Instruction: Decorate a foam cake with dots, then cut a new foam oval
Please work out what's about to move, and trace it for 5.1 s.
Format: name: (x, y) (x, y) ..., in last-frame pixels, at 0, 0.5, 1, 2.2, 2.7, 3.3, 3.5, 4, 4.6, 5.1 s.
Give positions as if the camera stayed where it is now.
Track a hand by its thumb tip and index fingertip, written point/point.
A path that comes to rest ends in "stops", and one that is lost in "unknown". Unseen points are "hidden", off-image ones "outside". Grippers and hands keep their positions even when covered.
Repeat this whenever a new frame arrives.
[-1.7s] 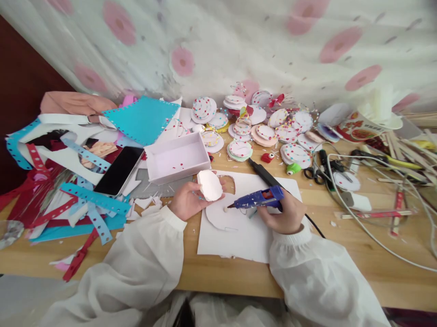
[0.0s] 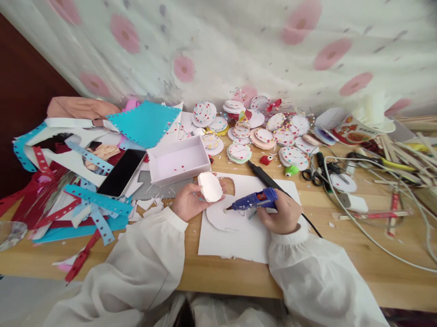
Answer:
small white foam cake tier with dots: (210, 187) (210, 188) (210, 187) (209, 188) (214, 191) (217, 196) stops
blue hot glue gun: (258, 200) (258, 200) (259, 200) (265, 193) (272, 186) (260, 192) stops
left hand: (203, 189)/(215, 174) (203, 188)/(215, 175) (203, 188)/(215, 175) (201, 189)/(214, 175) (211, 200)/(219, 177) (215, 209)/(222, 181) stops
right hand: (261, 201)/(264, 196) (263, 202)/(263, 197) (264, 202)/(263, 197) (259, 199)/(268, 192) (258, 194)/(275, 187) (252, 199)/(265, 190) (254, 199)/(265, 190) (256, 200)/(265, 190) stops

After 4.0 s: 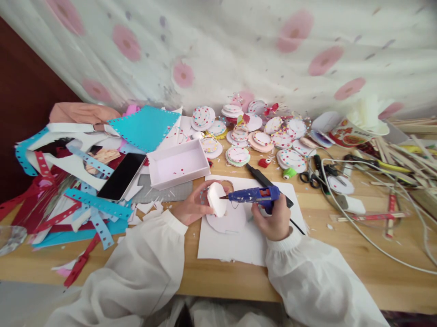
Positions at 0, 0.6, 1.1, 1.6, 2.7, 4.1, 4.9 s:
large white foam oval base: (227, 218) (227, 218) (227, 218) (227, 218) (227, 218) (227, 218) (241, 207)
blue hot glue gun: (257, 195) (258, 195) (258, 196) (259, 196) (264, 195) (355, 230) (360, 232)
left hand: (214, 212)/(220, 183) (214, 212)/(221, 183) (214, 212)/(221, 183) (214, 213)/(221, 184) (215, 213)/(222, 184) (214, 213)/(219, 185) (204, 205)/(213, 179)
right hand: (254, 202)/(263, 192) (255, 203)/(264, 193) (256, 203)/(265, 192) (257, 203)/(265, 193) (253, 201)/(268, 192) (340, 234)/(361, 232) (247, 223)/(256, 188)

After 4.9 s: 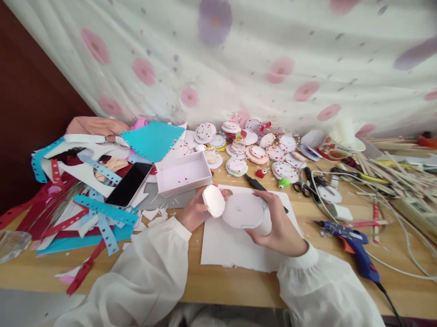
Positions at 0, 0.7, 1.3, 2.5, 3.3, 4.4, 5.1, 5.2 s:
small white foam cake tier with dots: (214, 201) (222, 208) (225, 210) (224, 210) (225, 209) (236, 197) (231, 199) (232, 200)
large white foam oval base: (243, 211) (240, 209) (234, 211) (232, 212) (233, 211) (240, 204) (232, 203) (232, 203)
left hand: (210, 209)/(217, 187) (222, 222)/(224, 192) (225, 227)/(229, 194) (224, 229)/(227, 195) (224, 229)/(227, 193) (218, 221)/(223, 186) (222, 217)/(218, 185) (222, 218)/(220, 186)
right hand: (248, 227)/(256, 194) (235, 230)/(246, 185) (230, 233)/(235, 189) (229, 234)/(235, 189) (231, 232)/(236, 188) (243, 221)/(248, 187) (260, 199)/(254, 187) (264, 198)/(260, 187)

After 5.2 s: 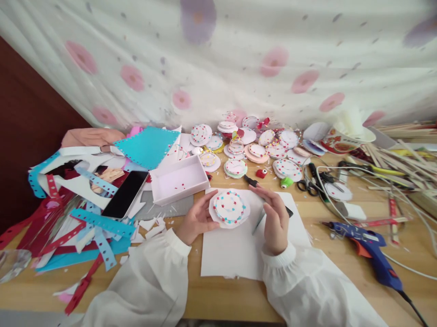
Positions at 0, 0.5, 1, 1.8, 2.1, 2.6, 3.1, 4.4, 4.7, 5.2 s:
small white foam cake tier with dots: (229, 206) (230, 206) (224, 202) (224, 206) (228, 203) (224, 208) (227, 223) (227, 225) (227, 226) (225, 222)
large white foam oval base: (229, 210) (228, 209) (224, 204) (226, 208) (231, 197) (225, 201) (225, 216) (226, 219) (226, 219) (225, 213)
left hand: (220, 227)/(217, 192) (221, 226)/(216, 192) (218, 221)/(212, 189) (216, 217)/(214, 191) (211, 208)/(211, 190) (212, 211)/(214, 192) (220, 224)/(222, 211) (223, 225)/(225, 214) (222, 225)/(225, 214) (222, 226)/(219, 212)
right hand: (264, 203)/(259, 191) (262, 205)/(257, 194) (269, 203)/(256, 200) (249, 204)/(252, 190) (248, 205)/(248, 199) (244, 211)/(243, 204) (232, 224)/(230, 210) (230, 228)/(230, 216) (232, 228)/(230, 216) (227, 225)/(230, 212)

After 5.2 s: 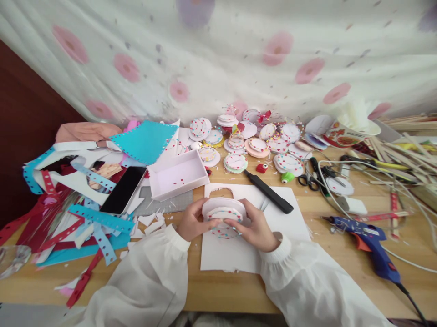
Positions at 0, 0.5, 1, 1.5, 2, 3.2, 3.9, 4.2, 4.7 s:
small white foam cake tier with dots: (224, 217) (223, 217) (221, 199) (213, 194) (177, 128) hidden (194, 114) (196, 117) (188, 128)
large white foam oval base: (224, 209) (222, 211) (223, 206) (217, 199) (178, 135) hidden (197, 120) (199, 119) (192, 130)
left hand: (221, 221)/(218, 208) (221, 216)/(217, 201) (221, 223)/(213, 186) (216, 215)/(206, 183) (190, 142)/(169, 119) unknown
right hand: (226, 220)/(230, 208) (229, 214)/(229, 202) (251, 195)/(237, 197) (274, 192)/(262, 206) (249, 204)/(244, 221) (244, 201)/(238, 219) (245, 201)/(240, 218) (245, 202)/(241, 219) (250, 208)/(246, 220)

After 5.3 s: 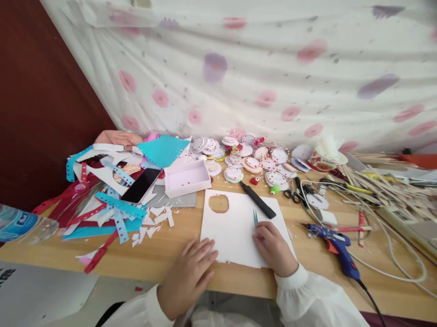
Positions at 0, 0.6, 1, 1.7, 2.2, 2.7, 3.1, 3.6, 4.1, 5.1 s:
teal tweezers: (255, 219) (278, 212) (267, 199) stops
black foam cutter pen: (259, 201) (259, 201) (255, 205) (250, 202) (249, 201) (248, 195) (254, 192) stops
shallow pale pink box: (188, 178) (188, 178) (188, 178) (184, 178) (166, 149) stops
white foam sheet with oval hole: (244, 228) (243, 233) (236, 234) (232, 232) (232, 232) (234, 231) (235, 244) (231, 235) (223, 230) (223, 230)
black marker with red end: hidden hidden hidden hidden (196, 177) (196, 177) (196, 177) (196, 177) (196, 177) (219, 210)
left hand: (212, 271)/(223, 254) (205, 267)/(215, 250) (207, 261)/(212, 266) (168, 192)/(178, 188) (162, 150)/(162, 146) (222, 281)/(237, 236) (217, 283)/(229, 251) (227, 267)/(232, 260) (188, 215)/(193, 216) (231, 204)/(221, 200)
right hand: (258, 234)/(256, 236) (284, 221)/(282, 221) (258, 211)/(259, 203) (254, 211)/(251, 200) (254, 210)/(252, 199) (259, 205)/(252, 196) (268, 200)/(261, 196) (248, 236)/(243, 215) (236, 232)/(231, 214) (233, 233)/(225, 224)

